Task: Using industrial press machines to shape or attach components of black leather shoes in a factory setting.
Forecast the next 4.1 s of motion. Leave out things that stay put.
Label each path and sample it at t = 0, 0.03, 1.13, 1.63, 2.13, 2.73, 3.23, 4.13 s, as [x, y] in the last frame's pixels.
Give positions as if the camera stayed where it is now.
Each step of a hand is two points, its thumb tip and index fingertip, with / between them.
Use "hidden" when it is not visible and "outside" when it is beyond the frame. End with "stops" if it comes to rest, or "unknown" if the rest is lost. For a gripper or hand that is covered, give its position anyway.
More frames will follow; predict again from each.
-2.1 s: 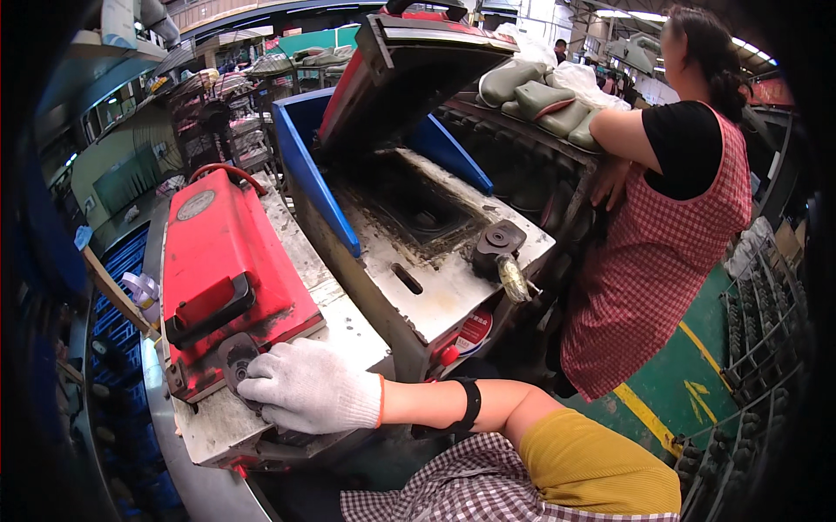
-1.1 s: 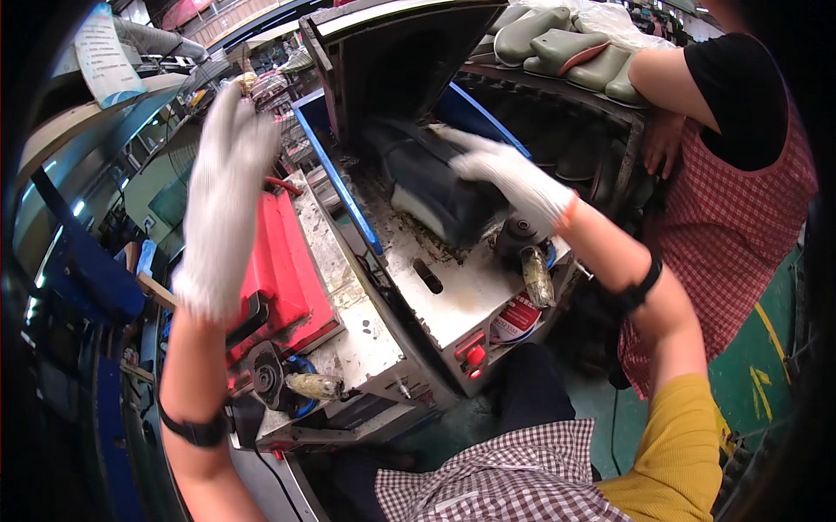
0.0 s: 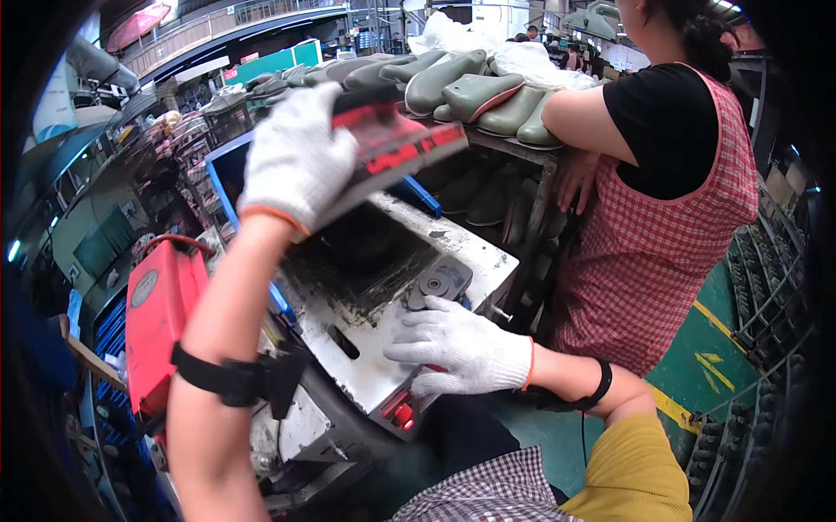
red press lid with black handle: [372, 150] [376, 158] [329, 215] stops
cam latch with taped handle: [438, 294] [439, 294] [463, 274] stops
left hand: [336, 128]/[330, 88] [341, 144]/[336, 100] [383, 286]/[379, 236] [171, 388]/[172, 395] [200, 390]/[186, 402] stops
right hand: [421, 385]/[394, 349] [421, 385]/[395, 353] [416, 240]/[409, 219] [345, 261]/[369, 248] [347, 255]/[371, 245] [346, 256]/[370, 246] [346, 257]/[371, 247] [443, 194]/[464, 171]

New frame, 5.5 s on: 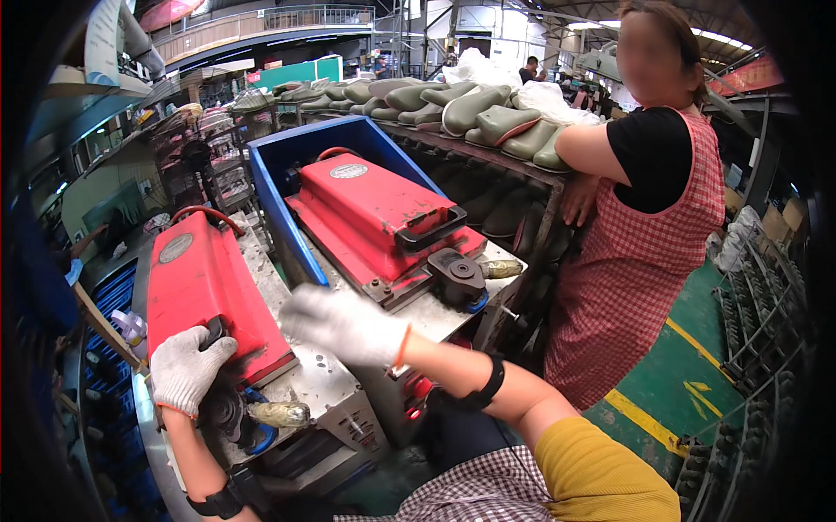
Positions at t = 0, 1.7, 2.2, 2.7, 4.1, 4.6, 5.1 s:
red press lid with black handle: [200, 291] [177, 280] [139, 189] [132, 207] stops
cam latch with taped handle: [248, 411] [229, 437] [221, 433] stops
black leather shoe: hidden [207, 351] [205, 316] [214, 299] hidden hidden hidden
left hand: [230, 345]/[210, 355] [148, 260]/[143, 227] [112, 267]/[101, 197] [140, 353]/[132, 319] [197, 351]/[196, 348] [152, 458]/[155, 446] unknown
right hand: [293, 329]/[290, 312] [238, 495]/[204, 462] [191, 359]/[196, 295] [202, 306]/[201, 269] [292, 399]/[278, 369] stops

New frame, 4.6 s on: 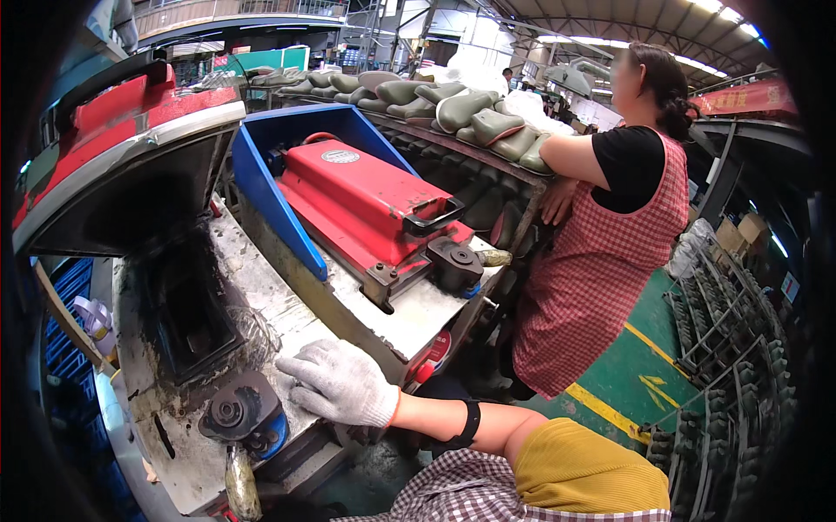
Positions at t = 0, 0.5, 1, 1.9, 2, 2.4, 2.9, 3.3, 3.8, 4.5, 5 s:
red press lid with black handle: [362, 196] [362, 196] [362, 196] [362, 196] [362, 196] [362, 196] [362, 196] [362, 196] [362, 196] [362, 196] [406, 113]
red press lid with black handle: [128, 154] [128, 154] [128, 154] [128, 154] [128, 154] [130, 146] [167, 286] [186, 283] [187, 272] [176, 278] [176, 278]
cam latch with taped handle: [235, 441] [235, 441] [235, 441] [235, 441] [235, 441] [235, 441] [235, 441] [236, 443] [251, 404] stops
black leather shoe: hidden hidden hidden [188, 298] [184, 312] [174, 307] [195, 361] hidden hidden hidden hidden
right hand: [299, 392]/[284, 361] [298, 393]/[285, 362] [293, 397]/[276, 369] [149, 270]/[150, 267] [153, 297]/[161, 269] [158, 332]/[166, 294] [300, 493]/[283, 506] [234, 469]/[209, 487] [424, 305]/[394, 296] [473, 292]/[479, 273] [398, 229]/[398, 190]

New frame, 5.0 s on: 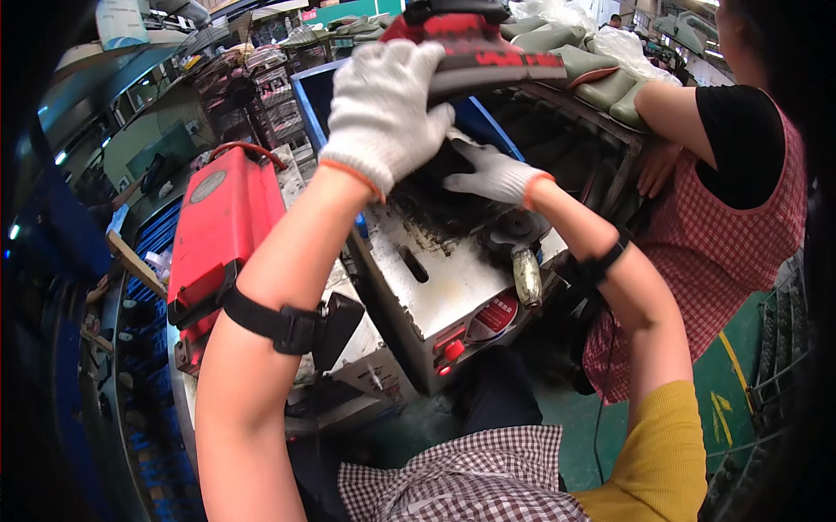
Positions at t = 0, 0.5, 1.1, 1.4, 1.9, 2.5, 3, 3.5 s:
red press lid with black handle: [457, 55] [431, 34] [408, 40] stops
black leather shoe: [438, 183] [432, 158] [285, 304] [190, 436] [141, 466] hidden hidden hidden
left hand: [440, 110]/[434, 50] [399, 38]/outside [318, 397]/[313, 350] [209, 476]/[209, 459] [153, 448]/[154, 448] [166, 427]/[145, 420] [225, 302]/[212, 290] [235, 297]/[218, 298]
right hand: [450, 187]/[458, 142] [432, 134]/[433, 139] [397, 367]/[362, 320] [309, 421]/[255, 380] [299, 359]/[271, 349] [281, 367]/[267, 333] [270, 365]/[255, 330] [268, 365]/[253, 332]

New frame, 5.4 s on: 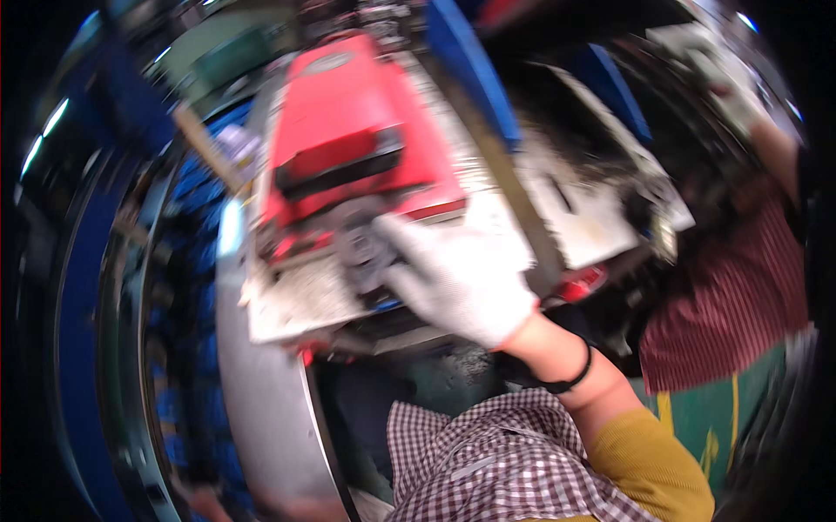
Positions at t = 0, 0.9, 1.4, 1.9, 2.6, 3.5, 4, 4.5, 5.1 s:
red press lid with black handle: [562, 20] [562, 20] [562, 20] [594, 4] [617, 94] [590, 93] stops
cam latch with taped handle: [656, 228] [656, 228] [656, 228] [656, 228] [680, 208] [697, 219] stops
black leather shoe: hidden [443, 256] [623, 109] [589, 128] [655, 172] hidden hidden hidden hidden
left hand: [206, 450]/[184, 441] [371, 326]/[355, 282] outside unknown
right hand: [413, 264]/[407, 228] [498, 367]/[479, 231] [628, 100]/[618, 79] [578, 127]/[585, 98] [641, 255]/[648, 223] [647, 161]/[652, 130] [617, 138]/[623, 124] [620, 137]/[629, 127] [621, 144]/[627, 126]

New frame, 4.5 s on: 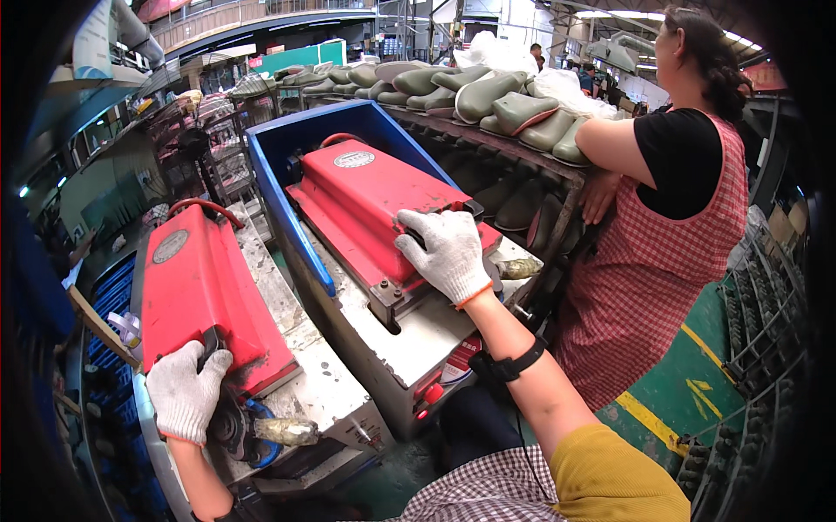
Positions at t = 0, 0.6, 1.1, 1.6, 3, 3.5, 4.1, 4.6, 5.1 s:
left hand: [221, 357]/[201, 369] [227, 365]/[205, 378] [228, 345]/[206, 360] stops

